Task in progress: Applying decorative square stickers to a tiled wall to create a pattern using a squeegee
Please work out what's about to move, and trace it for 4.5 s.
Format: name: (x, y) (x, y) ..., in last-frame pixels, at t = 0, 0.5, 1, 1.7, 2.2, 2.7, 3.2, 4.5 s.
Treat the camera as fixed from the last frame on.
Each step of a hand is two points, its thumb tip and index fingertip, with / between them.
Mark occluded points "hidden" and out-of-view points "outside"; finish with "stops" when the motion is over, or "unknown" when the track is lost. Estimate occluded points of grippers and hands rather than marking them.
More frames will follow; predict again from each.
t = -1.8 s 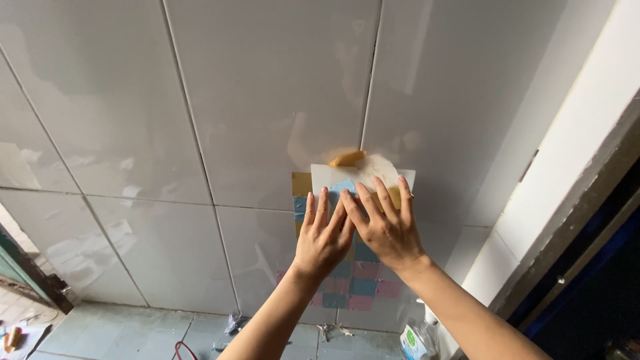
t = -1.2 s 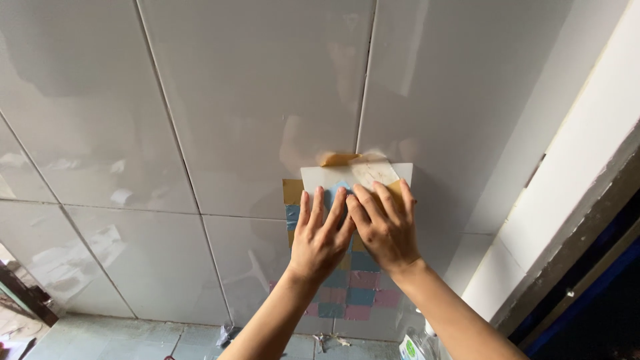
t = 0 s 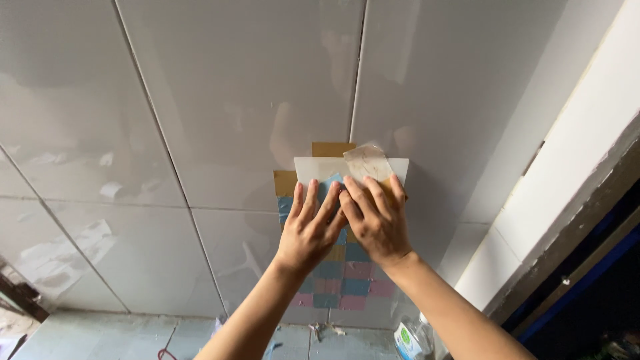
white slotted plastic scraper: (350, 182) (353, 186) (352, 191) (367, 284) (373, 301) (345, 313) (312, 283) (351, 195)
yellow square sticker: (382, 187) (391, 190) (393, 195) (403, 304) (420, 320) (399, 308) (386, 241) (399, 286)
whitish square of backing paper: (367, 163) (369, 169) (373, 178) (402, 261) (416, 267) (404, 261) (411, 211) (422, 244)
left hand: (342, 206)/(346, 195) (348, 216)/(351, 206) (339, 216)/(347, 203) (340, 327)/(361, 299) (361, 331)/(372, 323) (309, 339)/(337, 310) (282, 301)/(305, 282) (325, 200)/(346, 183)
right hand: (348, 197)/(344, 191) (354, 208)/(351, 202) (359, 214)/(352, 206) (401, 311)/(381, 233) (409, 244)/(404, 251) (410, 239)/(403, 233) (424, 191)/(421, 190) (432, 222)/(431, 220)

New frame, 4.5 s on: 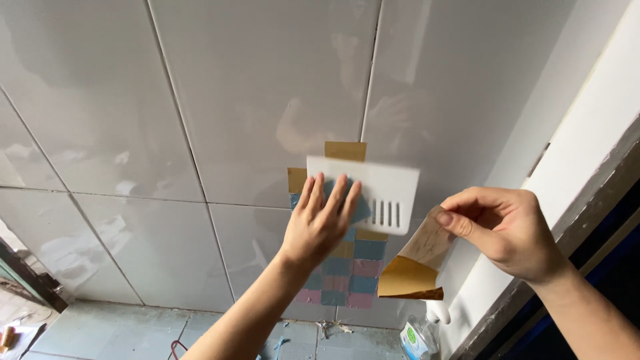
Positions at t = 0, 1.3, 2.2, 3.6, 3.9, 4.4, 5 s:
yellow square sticker: (408, 279) (394, 289) (307, 313) outside outside outside outside
whitish square of backing paper: (430, 240) (372, 258) (339, 303) (319, 351) (320, 348) (316, 350) outside
left hand: (337, 199)/(357, 183) (340, 197)/(349, 184) outside outside outside outside outside
right hand: (439, 219)/(439, 217) (356, 258)/(368, 248) (348, 294)/(354, 287) outside/(317, 344) outside/(319, 341) outside/(316, 342) outside

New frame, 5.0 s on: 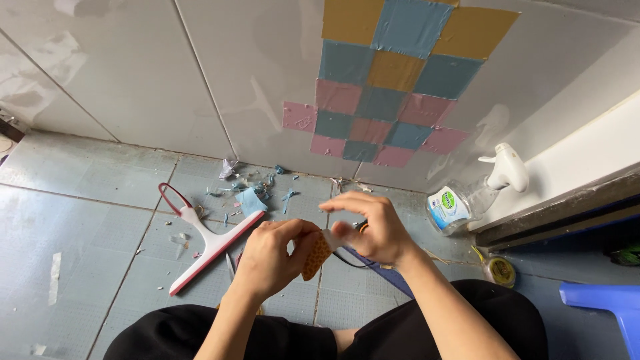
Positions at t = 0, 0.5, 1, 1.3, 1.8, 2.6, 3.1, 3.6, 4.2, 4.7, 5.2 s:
yellow square sticker: (315, 255) (305, 257) (293, 240) (289, 236) (276, 207) (314, 217) (335, 218) (347, 205) (348, 200) (344, 195) (347, 202)
whitish square of backing paper: (333, 238) (326, 241) (321, 220) (321, 217) (360, 187) (324, 185) (347, 172) (363, 164) (366, 163) (344, 167) (334, 177)
left hand: (313, 236)/(314, 237) (309, 234)/(311, 240) (286, 218)/(290, 225) (280, 211)/(284, 218) (255, 195)/(263, 206) (304, 225)/(303, 217) (340, 243)/(329, 217) (306, 225)/(311, 215) (297, 228)/(307, 207) (312, 226)/(311, 218) (308, 229)/(312, 209)
right hand: (329, 234)/(321, 211) (322, 230)/(324, 234) (327, 220)/(329, 222) (329, 221)/(332, 223) (377, 181)/(371, 194) (345, 193)/(328, 188) (348, 202)/(352, 175) (349, 199)/(366, 166) (355, 203)/(366, 167) (324, 224)/(318, 202) (320, 221)/(319, 216)

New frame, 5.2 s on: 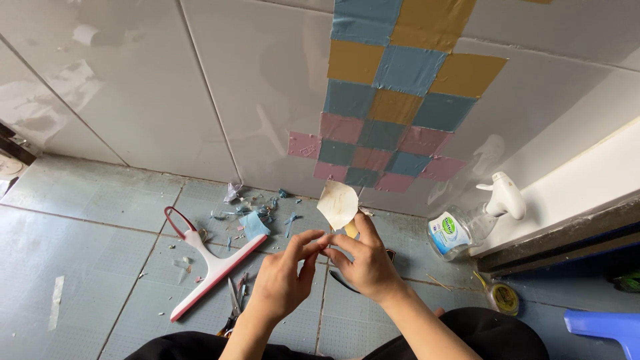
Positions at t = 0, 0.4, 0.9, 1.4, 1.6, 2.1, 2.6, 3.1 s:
yellow square sticker: (351, 229) (352, 231) (353, 230) (352, 229) (352, 229) (345, 233) (340, 238) (339, 232)
whitish square of backing paper: (338, 204) (338, 208) (340, 209) (346, 206) (346, 206) (341, 209) (336, 211) (356, 190)
left hand: (313, 255)/(317, 235) (313, 258)/(329, 240) (314, 250)/(309, 222) (312, 245)/(300, 223) (317, 251)/(310, 226) (320, 251)/(321, 245) (285, 231)/(293, 256) (317, 248)/(312, 223)
right hand: (324, 248)/(324, 242) (324, 247)/(333, 245) (325, 246)/(328, 246) (324, 245)/(330, 246) (322, 247)/(330, 246) (321, 250)/(327, 250) (318, 251)/(329, 248) (337, 237)/(340, 206)

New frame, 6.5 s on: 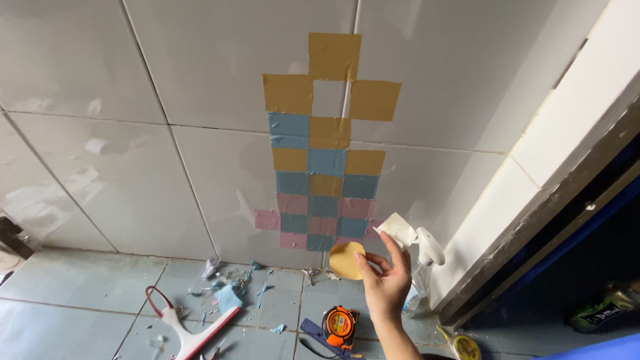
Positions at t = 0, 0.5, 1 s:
yellow square sticker: (347, 260) (322, 280) (307, 292)
whitish square of backing paper: (397, 230) (371, 242) (349, 248)
right hand: (358, 255)/(381, 234) (331, 276)/(355, 247) (318, 286)/(334, 256)

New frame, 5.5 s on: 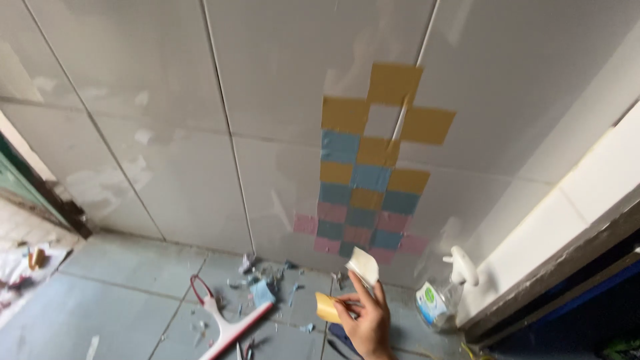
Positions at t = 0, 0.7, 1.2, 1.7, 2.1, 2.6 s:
yellow square sticker: (329, 308) (478, 158) (493, 103) (497, 91) (445, 101) (342, 32)
whitish square of backing paper: (363, 266) (579, 104) (559, 54) (570, 29) (528, 29) outside
left hand: outside/(391, 354) (472, 157)/(466, 157) (457, 106)/(471, 96) (464, 83)/(476, 76) (427, 100)/(431, 87) (334, 37)/(340, 7)
right hand: (337, 301)/(350, 274) (499, 157)/(561, 114) (500, 114)/(558, 62) (513, 97)/(573, 39) (474, 91)/(530, 34) (400, 42)/outside

